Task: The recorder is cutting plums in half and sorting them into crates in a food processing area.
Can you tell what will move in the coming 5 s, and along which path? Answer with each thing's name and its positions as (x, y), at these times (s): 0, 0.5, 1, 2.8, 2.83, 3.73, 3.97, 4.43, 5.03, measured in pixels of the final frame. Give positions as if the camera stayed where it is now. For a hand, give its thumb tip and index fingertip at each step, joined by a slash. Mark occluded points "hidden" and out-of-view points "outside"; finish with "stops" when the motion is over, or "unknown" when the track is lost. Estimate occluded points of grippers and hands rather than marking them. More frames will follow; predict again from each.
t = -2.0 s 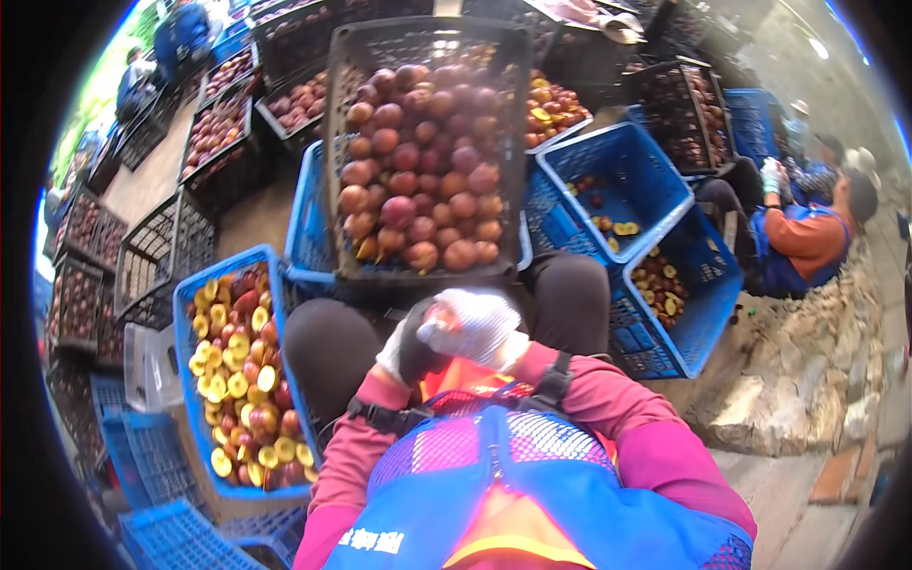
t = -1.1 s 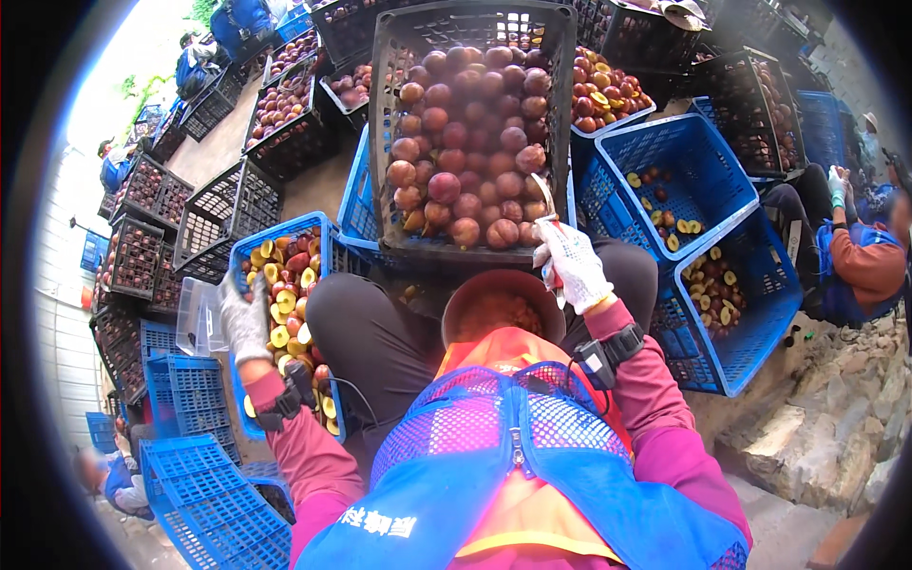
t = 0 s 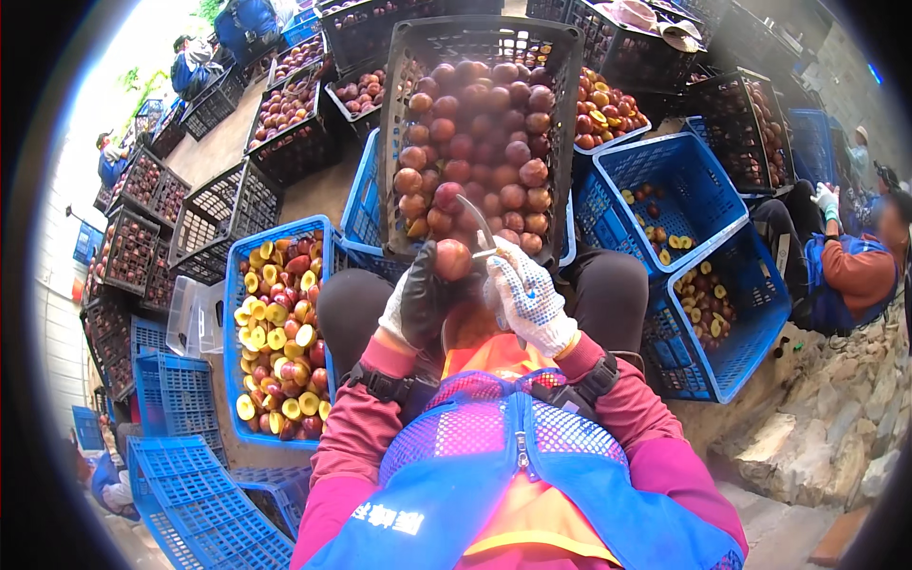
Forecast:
red-handled curved knife: (489, 245) (480, 258) (477, 263) (469, 286) (469, 288) (474, 299) (509, 245) (500, 246) (478, 199)
red plum: (452, 259) (449, 276) (444, 282) (456, 268) (453, 267) (426, 262) (450, 272) (451, 276) hidden
left hand: (430, 246)/(465, 249) (429, 269)/(464, 266) (434, 277)/(458, 274) (445, 261)/(454, 255) (438, 260)/(453, 258) (404, 250)/(428, 270) (440, 270)/(453, 264) (433, 264)/(454, 268) (450, 278)/(460, 284)
right hand: (493, 267)/(487, 243) (470, 278)/(469, 259) (466, 282)/(466, 272) (473, 305)/(482, 305) (473, 308)/(481, 306) (481, 314)/(485, 283) (488, 266)/(486, 256) (490, 252)/(483, 234) (438, 281)/(463, 285)

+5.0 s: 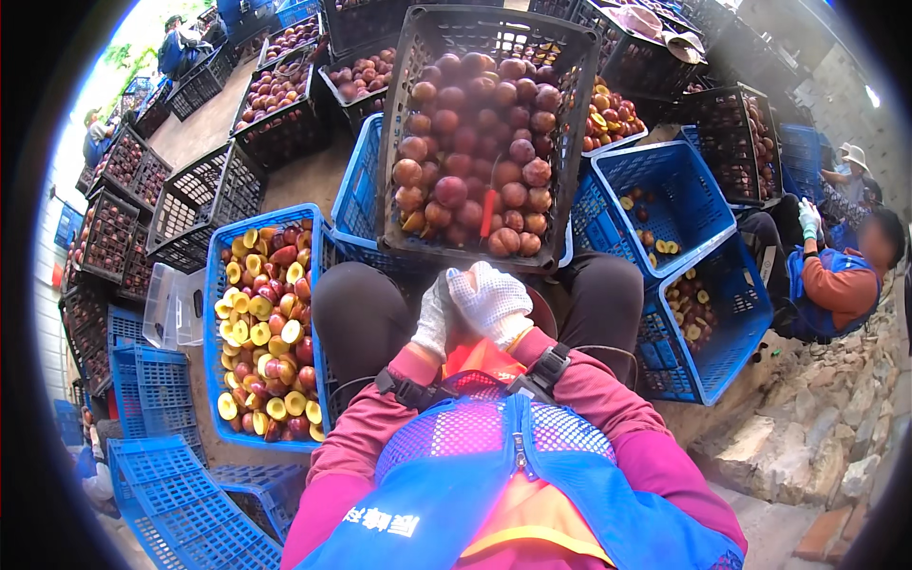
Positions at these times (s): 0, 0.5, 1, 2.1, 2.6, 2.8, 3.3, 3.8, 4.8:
red-handled curved knife: (490, 197) (490, 197) (490, 197) (554, 164) (555, 231) (531, 237) (469, 277) (476, 281) (478, 282)
red plum: (503, 242) (503, 242) (503, 242) (503, 242) (495, 225) (458, 254) (457, 284) (464, 294) (461, 299)
left hand: (457, 277)/(466, 283) (494, 317)/(503, 305) (436, 263)/(456, 288) (514, 239)/(496, 221) (523, 235)/(503, 215) (486, 267)/(461, 244) (479, 304)/(457, 271) (479, 313)/(456, 284) (468, 291)/(474, 290)
right hand: (449, 280)/(473, 284) (458, 304)/(480, 300) (523, 199)/(530, 201) (550, 194)/(546, 187) (561, 255)/(564, 236) (532, 262)/(519, 251) (474, 296)/(475, 269) (477, 301)/(475, 295) (482, 306)/(486, 292)

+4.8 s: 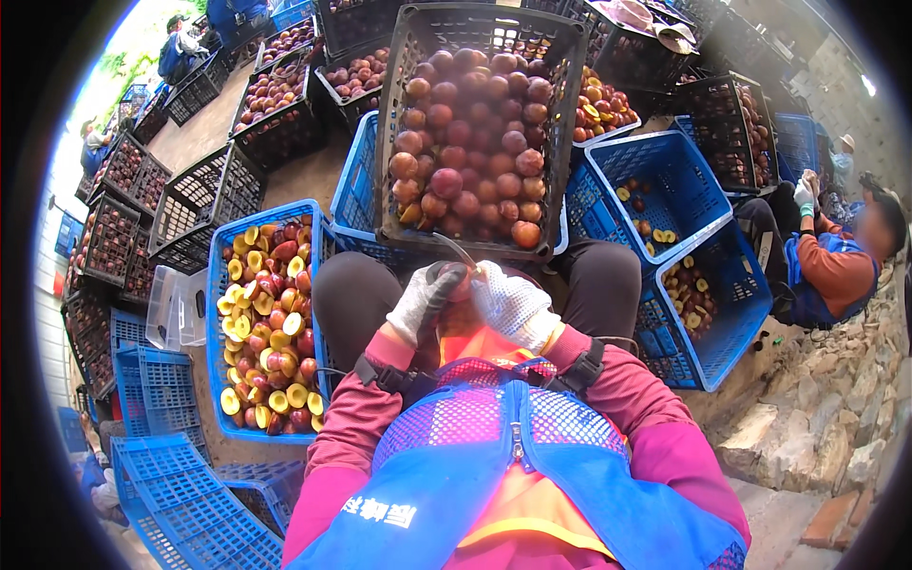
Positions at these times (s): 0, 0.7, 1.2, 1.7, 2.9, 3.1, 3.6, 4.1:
red plum: (456, 284) (437, 242) (451, 249) (456, 247) (445, 246) (452, 251) (451, 257) (456, 258)
left hand: (461, 271)/(468, 272) (411, 239)/(441, 230) (432, 250)/(458, 243) (445, 246)/(461, 241) (420, 245)/(454, 244) (436, 249)/(464, 252) (437, 249)/(451, 252) (444, 247)/(449, 250)
right hand: (476, 288)/(480, 275) (477, 284)/(483, 277) (482, 285)/(491, 282) (474, 287)/(484, 286) (478, 291)/(489, 292) (479, 291)/(488, 291) (482, 304)/(489, 302) (479, 303)/(486, 298)

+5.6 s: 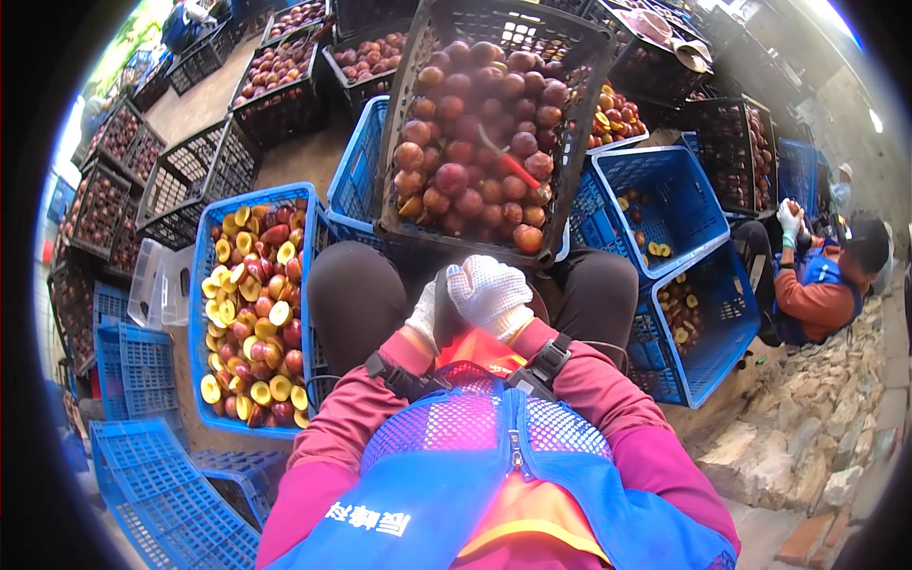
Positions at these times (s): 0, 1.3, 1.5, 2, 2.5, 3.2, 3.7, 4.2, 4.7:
red-handled curved knife: (507, 160) (507, 160) (521, 153) (522, 150) (512, 214) (480, 257) (475, 263) (505, 266) (481, 272)
red plum: hidden (441, 238) (506, 232) stops
pinkish-purple plum: (450, 178) (450, 178) (450, 178) (456, 174) (463, 227) (449, 272) (451, 281) (444, 258) (451, 249)
left hand: (480, 299)/(478, 286) (443, 206)/(469, 225) (478, 197)/(474, 192) (476, 175)/(454, 157) (455, 220)/(479, 211) (449, 283)/(466, 263) (460, 288)/(469, 272) (465, 275)/(444, 239) (439, 257)/(456, 238)
right hand: (451, 274)/(469, 277) (514, 202)/(516, 199) (529, 173)/(532, 172) (531, 156)/(532, 155) (524, 240)/(513, 213) (480, 274)/(473, 255) (473, 280)/(472, 277) (498, 279)/(502, 260) (489, 299)/(492, 285)

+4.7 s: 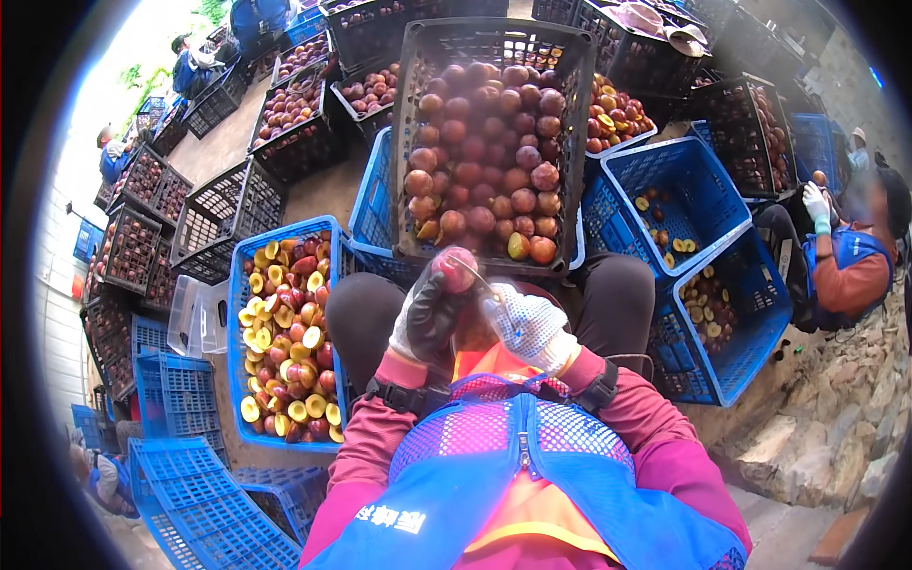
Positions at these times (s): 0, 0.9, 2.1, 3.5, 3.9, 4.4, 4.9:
red-handled curved knife: (487, 286) (482, 292) (490, 196) stops
left hand: (437, 277)/(454, 257) (462, 270)/(456, 267) (450, 274)/(459, 268) (261, 289)/(255, 287) (394, 205)/(394, 199) (476, 232)/(463, 226) (470, 222)/(450, 198)
right hand: (489, 311)/(491, 298) (488, 318)/(494, 316) (458, 278)/(463, 270) (496, 284)/(496, 281) (511, 309)/(507, 303) (520, 221)/(520, 201) (502, 199)/(504, 197)

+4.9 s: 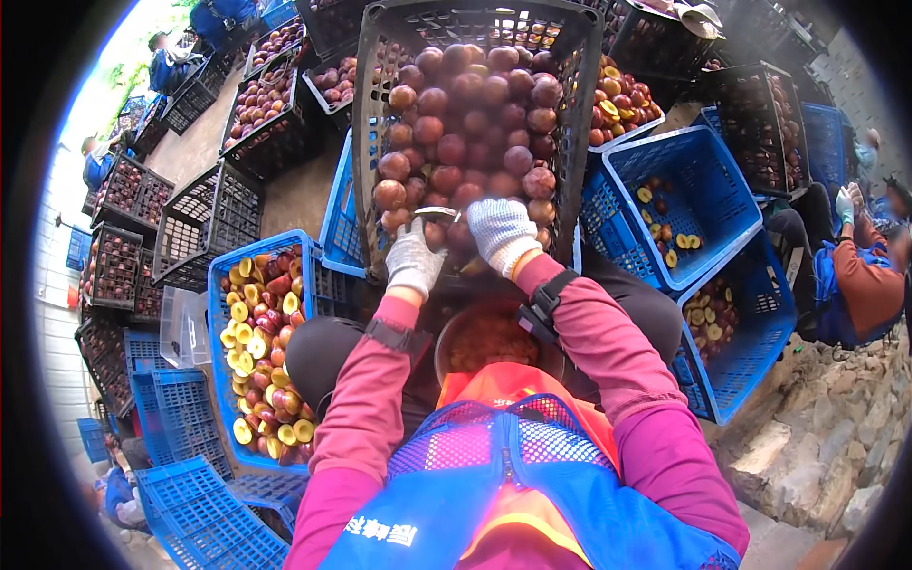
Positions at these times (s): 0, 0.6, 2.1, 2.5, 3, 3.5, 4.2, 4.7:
red-handled curved knife: (465, 215) (473, 258) (418, 339) (429, 331) (442, 355) (475, 379) (460, 391) (457, 378)
orange-red plum: (432, 234) (423, 271) (421, 327) (430, 336) (422, 340) (414, 344) (418, 330) (425, 328)
left hand: (445, 249)/(421, 222) (435, 305)/(410, 264) (433, 369)/(401, 325) (439, 369)/(411, 334) (416, 381)/(444, 360) (441, 387)/(416, 356) (394, 378)/(417, 347) (412, 369)/(427, 340)
right hand: (481, 225)/(483, 222) (478, 288)/(477, 263) (425, 362)/(421, 340) (435, 373)/(431, 355) (442, 378)/(439, 357) (485, 386)/(486, 367) (463, 418)/(468, 395) (458, 400)/(475, 399)

